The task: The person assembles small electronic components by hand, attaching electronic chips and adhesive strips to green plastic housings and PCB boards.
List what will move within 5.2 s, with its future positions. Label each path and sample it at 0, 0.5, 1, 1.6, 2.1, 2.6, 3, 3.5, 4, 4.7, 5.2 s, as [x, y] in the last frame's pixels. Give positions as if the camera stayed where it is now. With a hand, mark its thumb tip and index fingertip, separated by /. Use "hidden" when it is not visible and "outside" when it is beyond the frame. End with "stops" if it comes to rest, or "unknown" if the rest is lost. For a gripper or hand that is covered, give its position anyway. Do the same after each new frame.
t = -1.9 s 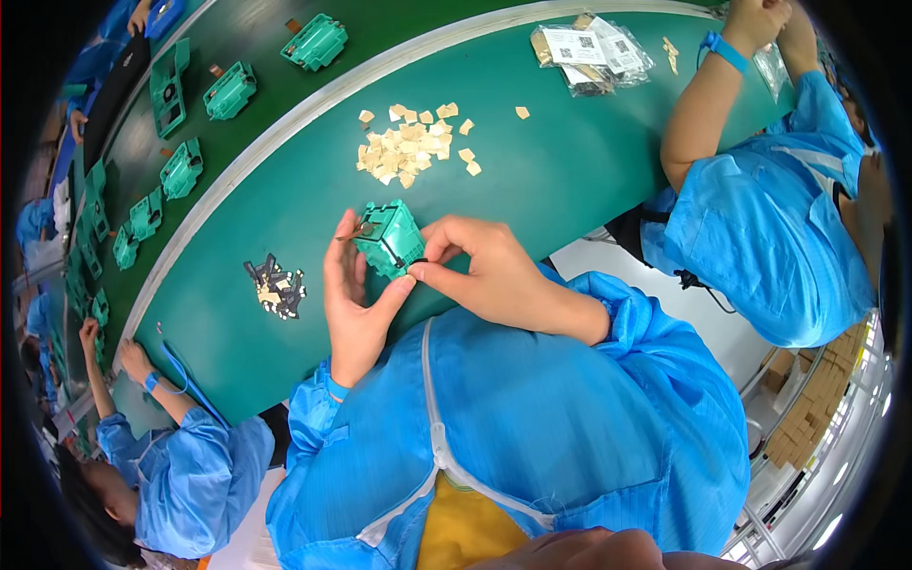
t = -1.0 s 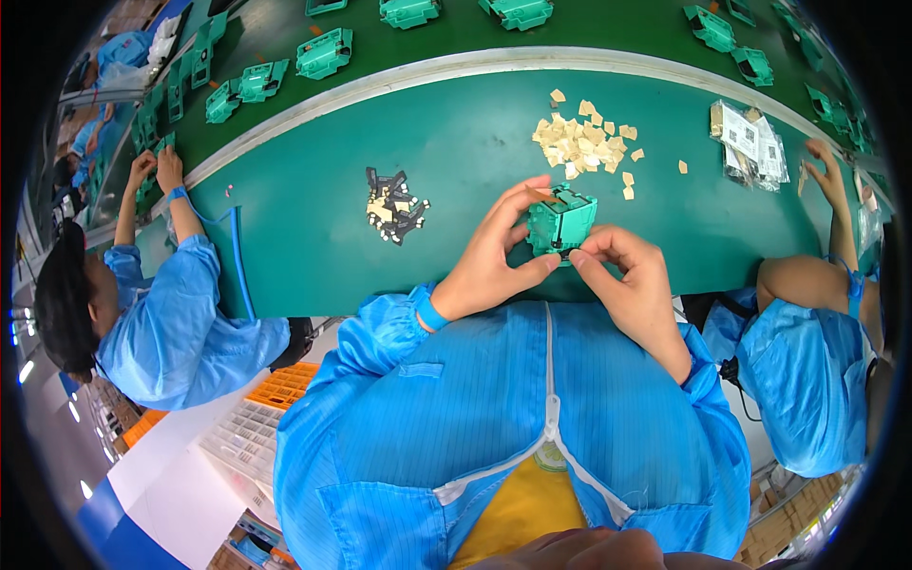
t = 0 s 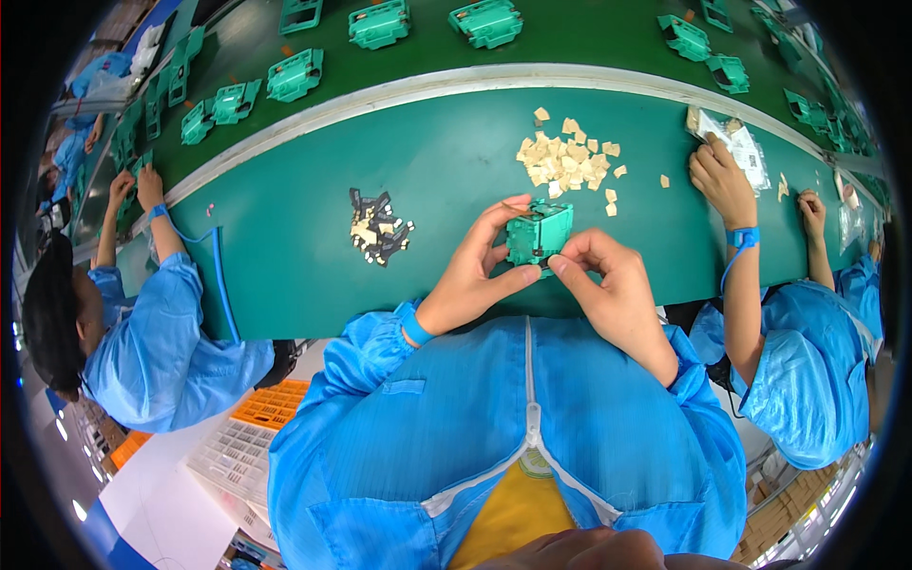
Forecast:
green plastic housing: [539, 237] [530, 227] [524, 226] [529, 230] [532, 235] [532, 239] [530, 241] [531, 242] [533, 237] [534, 212] [565, 78]
left hand: [530, 273]/[531, 211] [532, 265]/[518, 203] [529, 264]/[513, 203] [529, 271]/[523, 209] [530, 278]/[528, 211] [528, 282]/[525, 211] [528, 285]/[522, 217] [532, 288]/[520, 217] [536, 293]/[520, 211] [531, 256]/[513, 185] [520, 228]/[484, 167]
right hand: [556, 262]/[563, 262] [559, 260]/[568, 256] [552, 260]/[563, 255] [550, 261]/[562, 257] [551, 265]/[561, 262] [550, 274]/[559, 269] [549, 279]/[562, 269] [548, 275]/[568, 257] [560, 247]/[575, 230] [563, 239]/[562, 195] [609, 90]/[592, 77]

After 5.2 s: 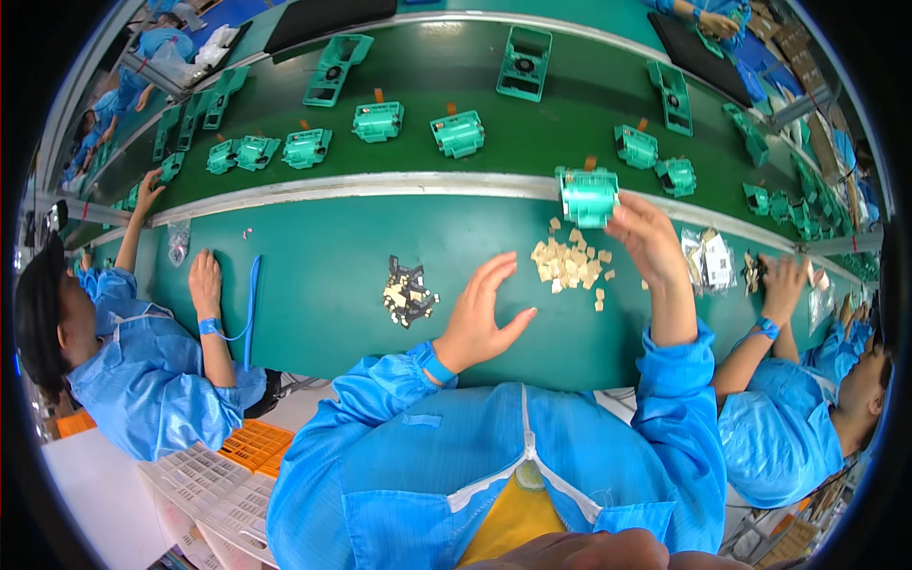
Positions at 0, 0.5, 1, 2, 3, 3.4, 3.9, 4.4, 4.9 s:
green plastic housing: [587, 197] [552, 146] stops
black adhesive flex strip: hidden hidden hidden hidden [408, 293] [401, 281] [426, 278] [425, 287] [535, 274]
left hand: [528, 312]/[511, 260] [518, 295]/[510, 260] [525, 293]/[523, 270] [517, 283]/[516, 272] [396, 293]/[390, 289] [390, 283]/[388, 282] [411, 280]/[412, 274] [415, 284]/[416, 282] [533, 271]/[529, 268]
right hand: [616, 207]/[603, 191] [582, 154]/[595, 143] [625, 233]/[626, 224] [646, 232]/[647, 227] [644, 237]/[642, 234] [644, 235]/[642, 229] [622, 247]/[623, 233] [450, 327]/[442, 288] [540, 282]/[531, 267]

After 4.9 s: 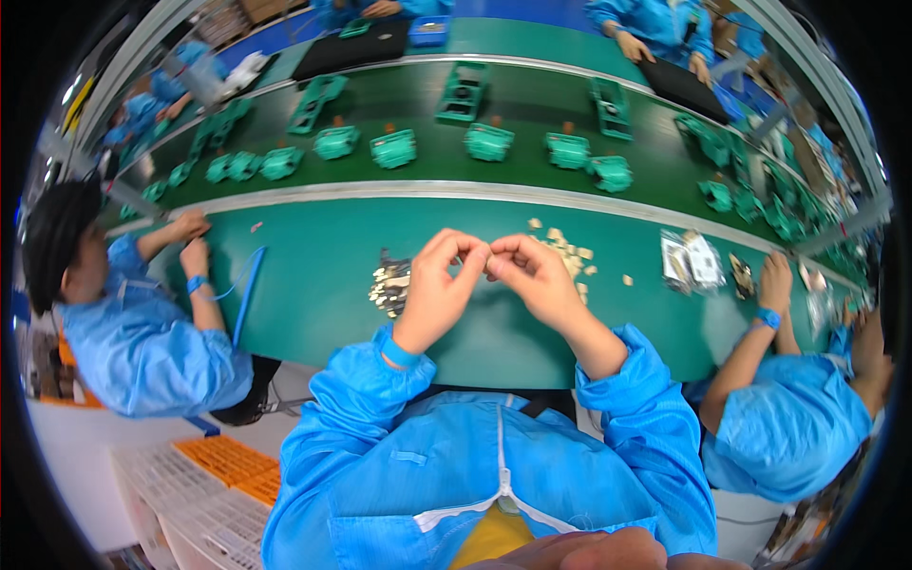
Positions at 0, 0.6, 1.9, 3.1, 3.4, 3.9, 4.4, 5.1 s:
black adhesive flex strip: [487, 256] [546, 252] [568, 254] [579, 261] [584, 257] [600, 250] [599, 250] [590, 264]
left hand: [483, 250]/[480, 250] [536, 248]/[540, 246] [562, 265]/[562, 257] [564, 266]/[560, 265] [562, 264]/[559, 264] [561, 263]/[559, 262] [562, 261]/[560, 261] [584, 273]/[583, 262]
right hand: [492, 265]/[486, 254] [553, 257]/[548, 254] [574, 263]/[574, 258] [589, 262]/[588, 261] [597, 256]/[594, 256] [606, 251]/[605, 250] [605, 252]/[603, 250] [591, 270]/[594, 259]

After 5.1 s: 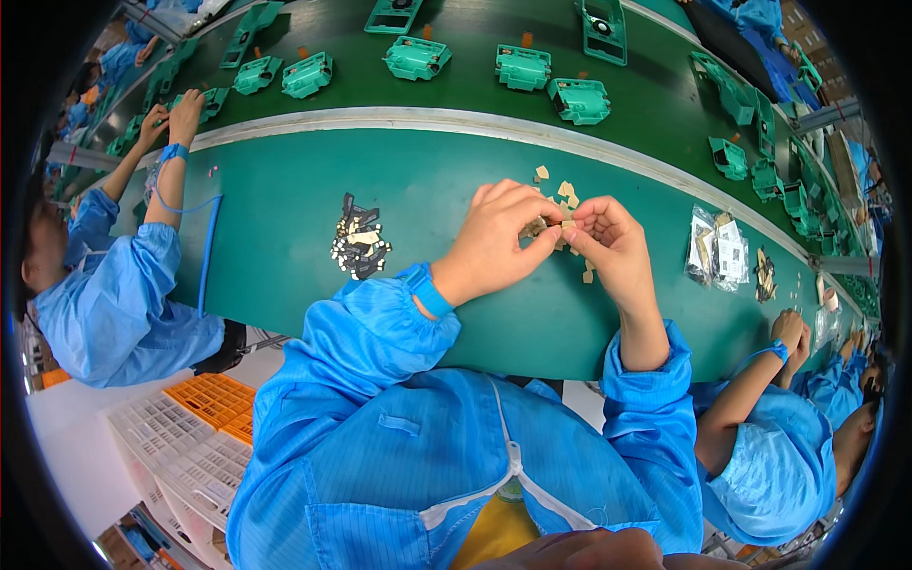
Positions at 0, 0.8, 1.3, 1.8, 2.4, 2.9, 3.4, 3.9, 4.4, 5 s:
green plastic housing: [767, 180] [767, 180] [767, 180] [767, 180] [767, 180] [767, 180] [767, 180] [767, 180] [767, 180] [743, 162]
black adhesive flex strip: [564, 224] [566, 224] [571, 229] [574, 229] [579, 231] [582, 231] [578, 225] hidden hidden hidden
left hand: [554, 235]/[554, 220] [555, 233]/[557, 227] [558, 239]/[564, 232] [560, 239]/[566, 234] [565, 240]/[571, 235] [570, 240]/[574, 235] [567, 231]/[573, 226] [565, 241]/[577, 235] [579, 243]/[590, 227] [585, 238]/[593, 227]
right hand: [565, 230]/[571, 217] [571, 234]/[573, 226] [577, 238]/[578, 231] [580, 238]/[581, 232] [585, 240]/[585, 234] [587, 240]/[588, 236] [606, 224]/[612, 227] [588, 219]/[582, 242] [677, 189]/[668, 185] [760, 167]/[780, 162]

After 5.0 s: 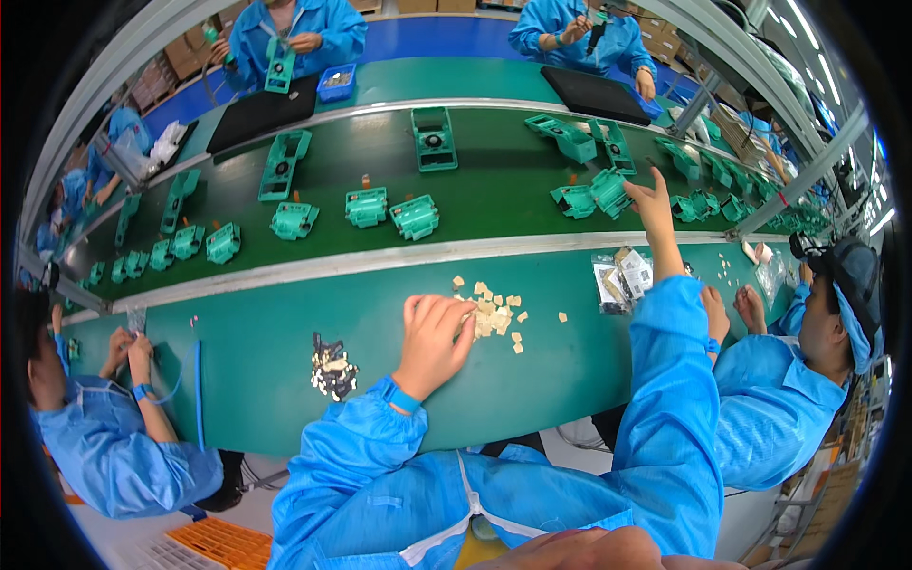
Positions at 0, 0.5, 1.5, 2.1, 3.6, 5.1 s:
green plastic housing: [611, 192] [508, 384] [458, 395] [457, 381] [475, 392] [474, 394]
black adhesive flex strip: hidden [461, 314] [507, 396] [478, 393] [514, 395] [509, 396]
left hand: [470, 318]/[472, 308] [457, 344]/[455, 324] [473, 422]/[464, 370] [455, 395]/[445, 350] [483, 414]/[486, 378] [484, 409]/[484, 379]
right hand: [626, 188]/[648, 171] [507, 365]/[482, 308] [507, 401]/[518, 397] [480, 393]/[486, 390] [508, 402]/[522, 393] [503, 403]/[517, 393]

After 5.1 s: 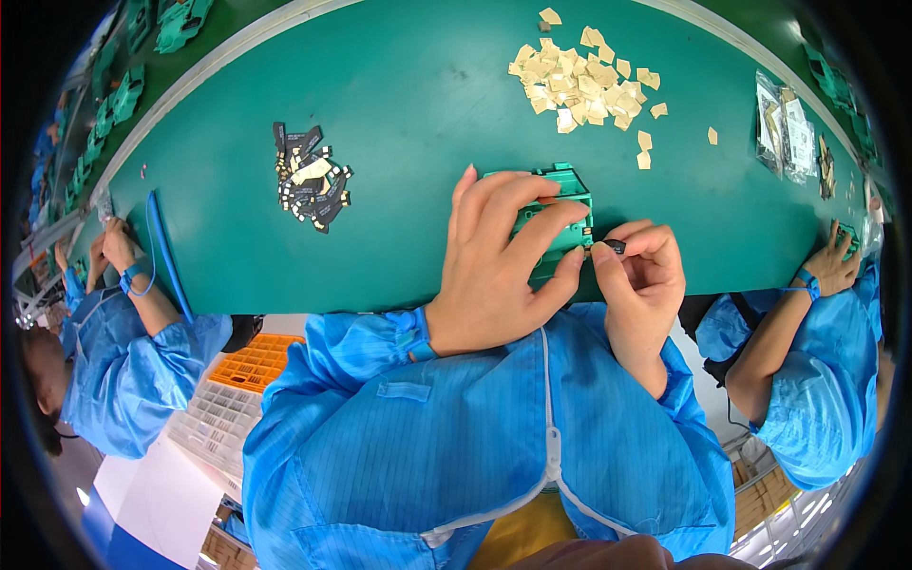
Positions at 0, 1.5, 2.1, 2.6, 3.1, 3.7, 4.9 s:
green plastic housing: [549, 221] [549, 222] [534, 248] [545, 251] [542, 254] [537, 254] [534, 240]
black adhesive flex strip: [608, 247] [602, 235] [570, 276] [550, 281] [547, 283] [535, 291] [537, 286]
left hand: [565, 256]/[578, 212] [559, 254]/[571, 216] [543, 294]/[549, 223] [534, 305]/[528, 217] [521, 293]/[524, 226] [511, 294]/[503, 240] [523, 289]/[518, 224]
right hand: [596, 254]/[623, 247] [599, 243]/[613, 242] [581, 270]/[588, 272] [562, 285]/[569, 284] [554, 291]/[562, 291] [544, 297]/[554, 296] [557, 296]/[572, 296]

